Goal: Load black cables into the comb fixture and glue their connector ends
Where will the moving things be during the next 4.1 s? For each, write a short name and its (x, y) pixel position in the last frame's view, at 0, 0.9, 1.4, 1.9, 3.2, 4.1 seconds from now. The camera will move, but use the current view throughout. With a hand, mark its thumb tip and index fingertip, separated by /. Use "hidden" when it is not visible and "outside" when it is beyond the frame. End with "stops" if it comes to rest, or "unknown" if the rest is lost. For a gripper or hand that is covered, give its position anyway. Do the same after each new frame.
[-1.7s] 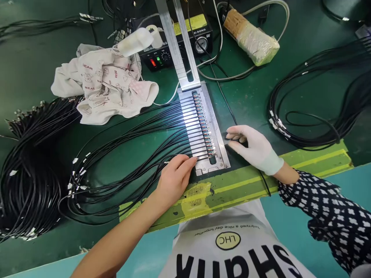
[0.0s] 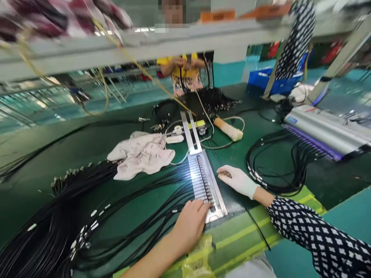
tape-wrapped syringe holder sleeve: (228, 129) (234, 139) (232, 186) (235, 190) (223, 131) (223, 131)
glue syringe with green cap and hose: hidden (229, 113) (261, 161) (288, 151) (232, 153) (227, 153)
left hand: (204, 216)/(212, 210) (207, 209)/(207, 206) (226, 214)/(224, 185) (229, 189)/(234, 188) (193, 157)/(189, 153) (194, 162)/(191, 163)
right hand: (221, 177)/(219, 174) (234, 137)/(229, 141) (261, 169)/(240, 156) (318, 132)/(290, 140) (225, 150)/(225, 151) (212, 155)/(213, 155)

